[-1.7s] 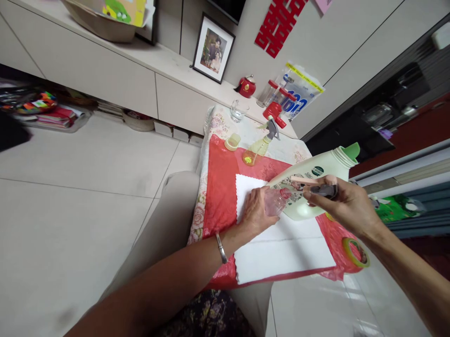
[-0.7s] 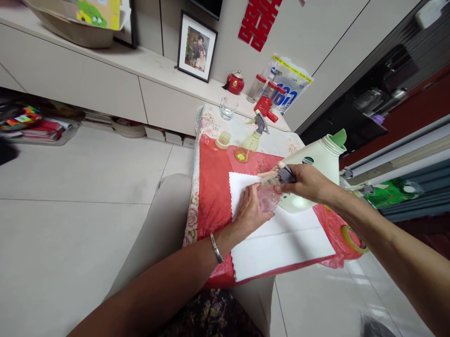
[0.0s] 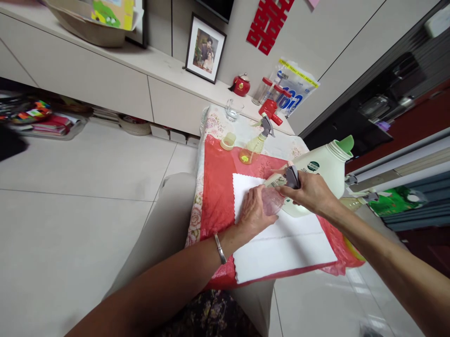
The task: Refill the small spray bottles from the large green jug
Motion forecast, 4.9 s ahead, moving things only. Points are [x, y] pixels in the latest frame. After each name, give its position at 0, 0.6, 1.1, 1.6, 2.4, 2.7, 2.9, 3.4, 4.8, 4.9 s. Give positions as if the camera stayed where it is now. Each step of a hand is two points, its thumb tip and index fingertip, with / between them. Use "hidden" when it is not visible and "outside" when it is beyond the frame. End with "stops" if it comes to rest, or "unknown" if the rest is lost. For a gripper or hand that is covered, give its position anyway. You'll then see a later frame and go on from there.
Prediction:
grey spray head with pink trigger: [291, 177] [294, 177] [291, 177] [293, 181] [296, 185] [295, 184] [296, 185] stops
left hand: [275, 217]/[267, 187] [281, 207]/[282, 188] [280, 204]/[283, 185] [280, 205]/[283, 184] [279, 204]/[284, 186] [278, 204]/[283, 186] [279, 205]/[282, 184] stops
right hand: [279, 187]/[292, 190] [282, 184]/[290, 192] [286, 188]/[288, 196] [285, 198]/[285, 193] [281, 194]/[284, 190] [286, 195]/[280, 188] [285, 195]/[282, 190] [284, 196]/[286, 185] [282, 196]/[287, 180] [283, 196]/[287, 181]

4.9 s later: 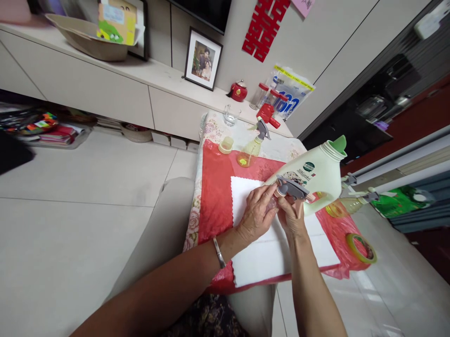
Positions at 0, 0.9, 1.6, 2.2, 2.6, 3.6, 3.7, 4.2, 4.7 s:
pink clear spray bottle: [270, 201] [268, 201] [265, 202] [311, 238] [351, 230] [347, 227] stops
grey spray head with pink trigger: [291, 189] [291, 189] [293, 194] [368, 232] [391, 229] [376, 221] stops
yellow clear spray bottle: [249, 153] [249, 153] [249, 153] [249, 153] [249, 153] [249, 153] [249, 153] [252, 150] [261, 176]
grey spray head with pale green trigger: [261, 129] [261, 129] [261, 129] [261, 129] [261, 129] [261, 129] [261, 129] [260, 131] [268, 144]
left hand: [278, 208]/[277, 183] [277, 208]/[271, 180] [271, 203]/[266, 178] [260, 197]/[257, 182] [261, 199]/[257, 184] [270, 191]/[262, 176] [273, 177]/[261, 160] [258, 162]/[250, 142] [271, 188]/[258, 167]
right hand: [279, 197]/[283, 182] [278, 198]/[281, 183] [279, 201]/[283, 184] [344, 230]/[349, 224] [387, 220]/[381, 219] [340, 245]/[340, 240] [324, 242]/[317, 238] unknown

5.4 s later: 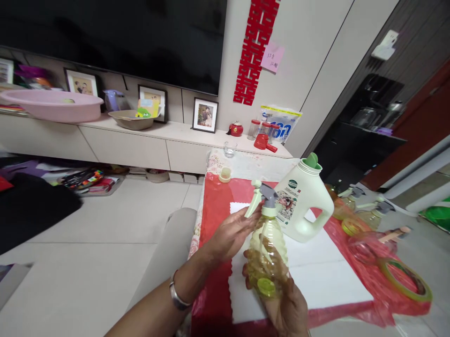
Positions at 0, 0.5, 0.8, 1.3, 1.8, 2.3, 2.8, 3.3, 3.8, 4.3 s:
yellow clear spray bottle: [268, 255] [260, 264] [269, 250] [271, 250] [309, 263] [285, 241] [255, 216] [260, 220] stops
grey spray head with pale green trigger: [263, 197] [255, 207] [256, 197] [244, 196] [227, 192] [233, 193] stops
large pale green jug: [302, 200] [302, 200] [302, 200] [302, 200] [302, 200] [302, 200] [302, 200] [300, 198] [345, 220] [357, 261]
left hand: [256, 215]/[265, 208] [261, 226]/[262, 211] [268, 215]/[264, 201] [250, 197]/[252, 198] [239, 193]/[236, 196] [252, 205]/[250, 204] [261, 227]/[251, 200] [265, 236]/[255, 208] stops
right hand: [291, 274]/[262, 240] [274, 288]/[266, 242] [263, 267]/[282, 236] [265, 266]/[284, 237] [303, 277]/[323, 255] [279, 255]/[298, 232] [315, 233]/[331, 224] [314, 206]/[314, 207] [370, 230]/[382, 228] [389, 251]/[395, 239]

